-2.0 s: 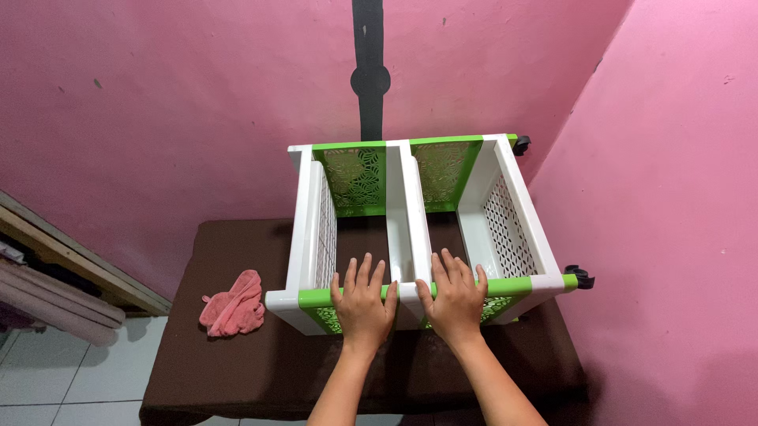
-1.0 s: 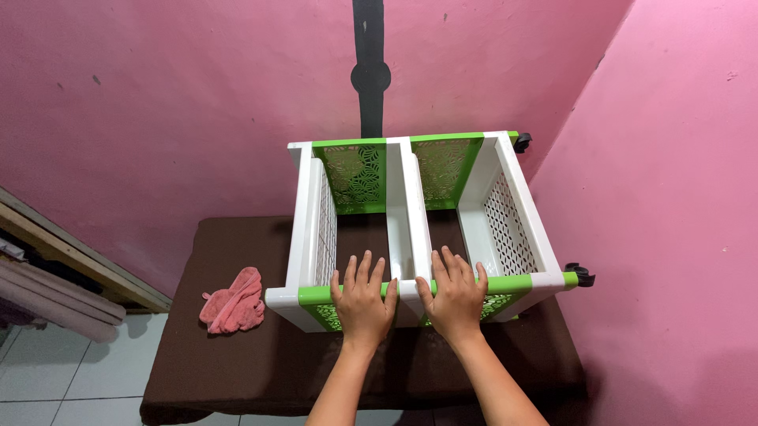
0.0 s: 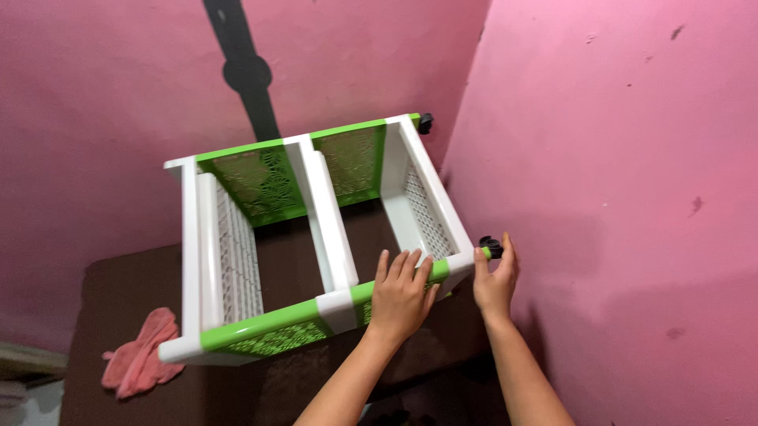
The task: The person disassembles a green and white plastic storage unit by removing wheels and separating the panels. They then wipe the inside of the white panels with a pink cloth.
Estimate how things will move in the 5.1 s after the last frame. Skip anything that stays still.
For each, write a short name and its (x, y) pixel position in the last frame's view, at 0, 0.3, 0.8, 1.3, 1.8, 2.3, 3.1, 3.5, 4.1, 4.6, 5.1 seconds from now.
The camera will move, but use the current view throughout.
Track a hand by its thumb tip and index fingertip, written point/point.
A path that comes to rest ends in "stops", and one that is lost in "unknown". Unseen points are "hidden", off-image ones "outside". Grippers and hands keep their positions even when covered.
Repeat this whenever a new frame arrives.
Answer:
green and white plastic storage unit: (322, 237) (329, 228) (330, 217) (331, 210) (337, 210) (318, 223) (325, 244) (312, 258) (308, 252) (310, 234) (311, 229)
black caster wheel with green stem: (489, 248) (490, 246) (500, 257) (481, 248) (481, 264) (480, 280) stops
black caster wheel with green stem: (423, 122) (423, 122) (423, 122) (423, 122) (423, 122) (423, 122) (423, 122) (423, 122) (431, 160) (434, 156) (454, 189)
green leaf-patterned panel: (352, 163) (352, 163) (352, 163) (352, 163) (352, 163) (352, 163) (369, 182) (348, 187) stops
green leaf-patterned panel: (255, 183) (255, 183) (255, 183) (255, 183) (255, 183) (255, 183) (270, 181) (251, 188) stops
white perforated shelf tray: (219, 260) (219, 260) (219, 260) (219, 260) (219, 260) (219, 260) (213, 247) (204, 265) stops
left hand: (436, 286)/(427, 257) (461, 273)/(452, 253) (464, 274)/(453, 252) (463, 273)/(451, 252) (467, 266)/(451, 253) (440, 282)/(427, 259) (456, 324)/(424, 316) (447, 344)/(414, 327) (429, 226)/(411, 182) (430, 207)/(414, 157) (430, 206)/(414, 157)
right hand: (478, 248)/(505, 233) (478, 240)/(480, 242) (507, 243)/(503, 245) (474, 243)/(480, 238) (478, 263)/(475, 256) (449, 273)/(438, 270) (434, 314)/(427, 307) (441, 263)/(424, 268) (428, 178)/(433, 155) (421, 181)/(417, 166) (451, 206)/(451, 193)

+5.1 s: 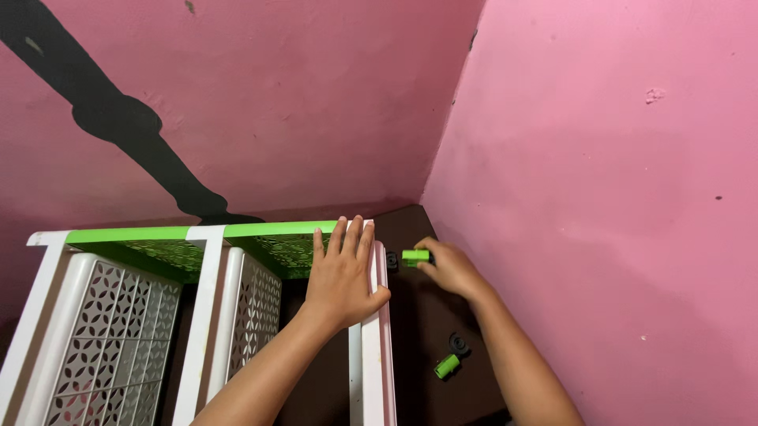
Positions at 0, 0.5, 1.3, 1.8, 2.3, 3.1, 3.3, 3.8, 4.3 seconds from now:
green and white plastic storage unit: (213, 329) (221, 328) (196, 325) (206, 352) (206, 357) (105, 390) outside (146, 348) (218, 296)
black caster wheel with green stem: (419, 257) (414, 276) (405, 306) (405, 306) hidden hidden hidden hidden hidden
black caster wheel with green stem: (392, 260) (396, 287) (399, 257) (375, 278) hidden hidden hidden hidden hidden
green leaf-patterned panel: (282, 251) (282, 251) (282, 251) (282, 251) (302, 240) (233, 214) (225, 213) (266, 208) (309, 237)
green leaf-patterned panel: (148, 253) (148, 253) (148, 253) (148, 253) (149, 267) (32, 244) outside (38, 256) (124, 275)
white perforated shelf tray: (101, 337) (101, 337) (101, 337) (101, 337) (83, 368) outside outside outside outside
left hand: (381, 291)/(363, 222) (378, 282)/(343, 235) (358, 268)/(335, 226) (323, 275)/(305, 238) (92, 332)/(42, 304) outside outside outside (113, 418)/(65, 396)
right hand: (420, 266)/(421, 248) (384, 276)/(379, 253) (399, 266)/(406, 254) (356, 225)/(361, 205) (188, 307)/(221, 249) (184, 256)/(211, 233) (164, 281)/(199, 254) (169, 359)/(181, 347) (219, 371)/(225, 368)

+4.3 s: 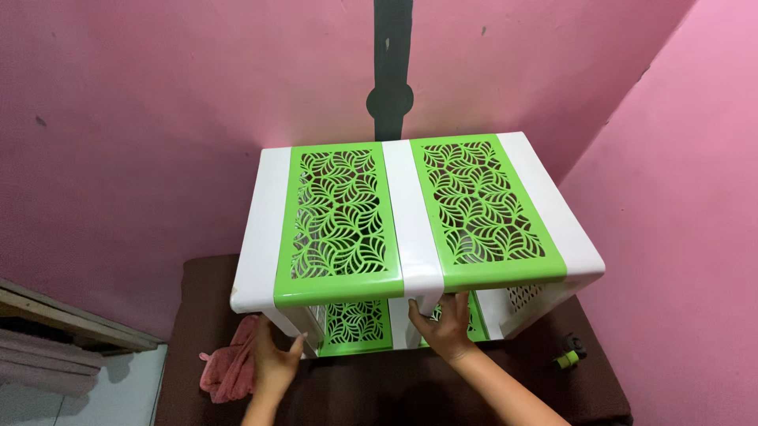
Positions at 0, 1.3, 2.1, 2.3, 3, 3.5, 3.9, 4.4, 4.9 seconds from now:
green and white plastic storage unit: (412, 243) (409, 248) (408, 246) (409, 254) (405, 254) (390, 227) (410, 241) (407, 245) (407, 235)
green leaf-patterned panel: (480, 207) (485, 224) (478, 223) (486, 241) (488, 243) (465, 205) (476, 218) stops
green leaf-patterned panel: (339, 219) (334, 241) (331, 244) (333, 263) (321, 260) (315, 240) stops
white perforated shelf tray: (270, 248) (248, 245) stops
left hand: (306, 336)/(279, 309) (375, 314)/(385, 289) (378, 241)/(361, 199) (382, 220)/(372, 167) (373, 203)/(373, 167) (479, 303)/(480, 232) (534, 290)/(549, 248) (526, 304)/(544, 268) (521, 322)/(539, 268)
right hand: (412, 301)/(424, 296) (430, 319)/(413, 273) (391, 230)/(390, 175) (391, 231)/(382, 163) (376, 213)/(383, 159) (512, 310)/(499, 218) (565, 288)/(552, 237) (556, 289)/(546, 244) (562, 304)/(547, 233)

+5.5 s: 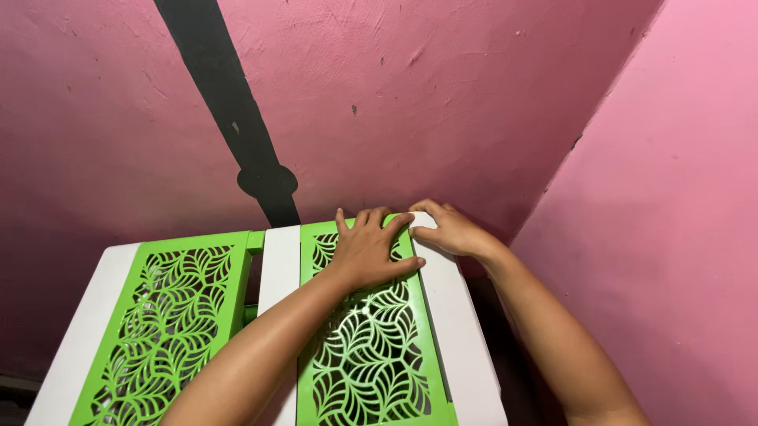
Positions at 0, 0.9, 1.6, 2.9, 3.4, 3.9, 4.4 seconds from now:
green and white plastic storage unit: (278, 325) (282, 332) (293, 339) (271, 346) (276, 339) (278, 327) (270, 324)
green leaf-patterned panel: (367, 325) (364, 327) (374, 321) (391, 326) (379, 312) (370, 313) (366, 317)
left hand: (420, 267)/(407, 217) (412, 270)/(410, 230) (318, 330)/(273, 286) outside/(348, 358) outside/(334, 355) (429, 296)/(432, 268) (436, 277)/(423, 270)
right hand: (413, 238)/(415, 213) (421, 246)/(424, 205) (395, 365)/(386, 282) (407, 339)/(427, 263) (401, 314)/(411, 255) (439, 246)/(449, 211) (436, 262)/(438, 258)

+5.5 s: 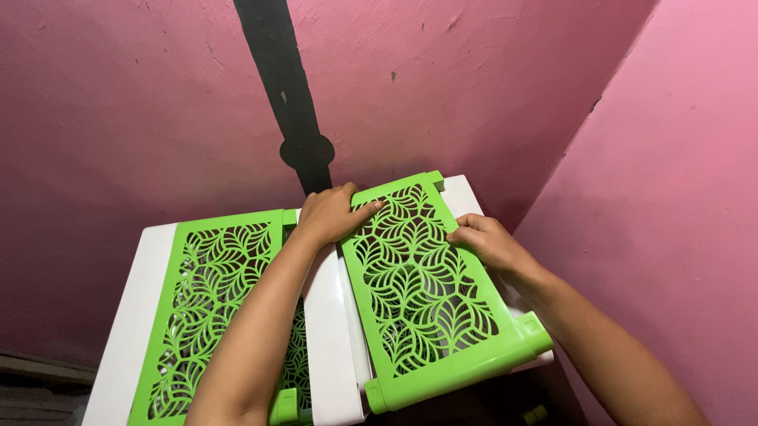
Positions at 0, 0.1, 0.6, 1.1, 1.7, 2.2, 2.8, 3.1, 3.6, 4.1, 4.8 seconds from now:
green and white plastic storage unit: (329, 314) (330, 317) (335, 319) (339, 319) (351, 317) (354, 319) (359, 321) (347, 327) (378, 325) stops
green leaf-patterned panel: (426, 288) (425, 291) (429, 294) (425, 289) (439, 295) (442, 292) (449, 286) (489, 273) (489, 256) (573, 216) (529, 297)
left hand: (381, 204)/(352, 201) (384, 207)/(355, 204) (366, 206)/(346, 213) (351, 212)/(333, 199) (334, 224)/(325, 218) (335, 224)/(328, 219) (355, 259)/(327, 209) (350, 257)/(324, 209) (437, 258)/(449, 247) (624, 223)/(611, 206) (453, 300)/(442, 273)
right hand: (450, 236)/(445, 237) (443, 233)/(444, 235) (443, 221)/(447, 232) (445, 210)/(459, 202) (346, 232)/(358, 207) (347, 208)/(361, 210) (349, 250)/(342, 208) (378, 212)/(381, 182) (424, 152)/(421, 120) (596, 269)/(591, 215) (527, 298)/(545, 277)

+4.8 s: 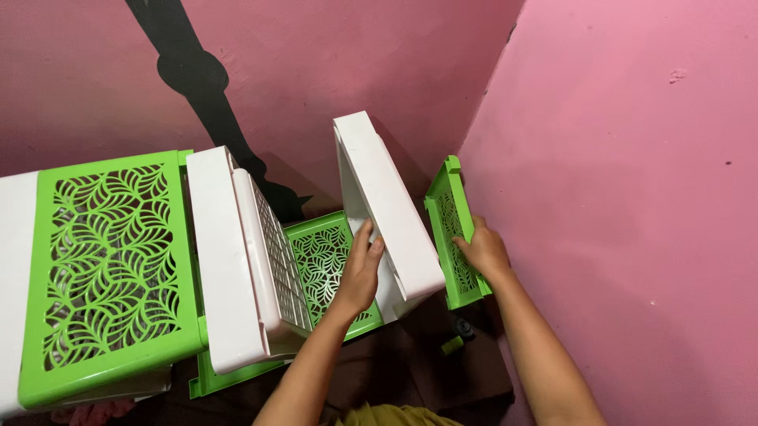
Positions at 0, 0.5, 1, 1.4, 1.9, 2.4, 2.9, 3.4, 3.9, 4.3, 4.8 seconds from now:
green and white plastic storage unit: (317, 260) (327, 261) (333, 265) (332, 273) (338, 268) (304, 268) stops
green leaf-patterned panel: (456, 234) (468, 221) stops
green leaf-patterned panel: (112, 270) (112, 270) (112, 270) (112, 270) (112, 270) (112, 270) (182, 281) (169, 282) (89, 262) (123, 279) (30, 258)
white perforated shelf tray: (17, 290) (17, 290) (17, 290) (17, 290) (17, 290) (52, 304) (108, 309) (84, 312) (60, 298) outside outside
left hand: (378, 237)/(370, 215) (398, 331)/(397, 290) (375, 336)/(383, 324) (374, 348)/(374, 343) (343, 357)/(350, 343) (119, 298)/(72, 262) (101, 205)/(64, 213) (79, 212)/(67, 214) (79, 276)/(52, 252) (18, 320)/outside (32, 324)/outside
right hand: (456, 237)/(473, 216) (400, 301)/(415, 278) (412, 284)/(420, 276) (400, 307)/(418, 278) (411, 294)/(443, 272) (343, 305)/(322, 263) (123, 213)/(147, 175) (101, 202)/(145, 184) (109, 396)/(80, 290) (163, 360)/(138, 331) (137, 167)/(144, 152)

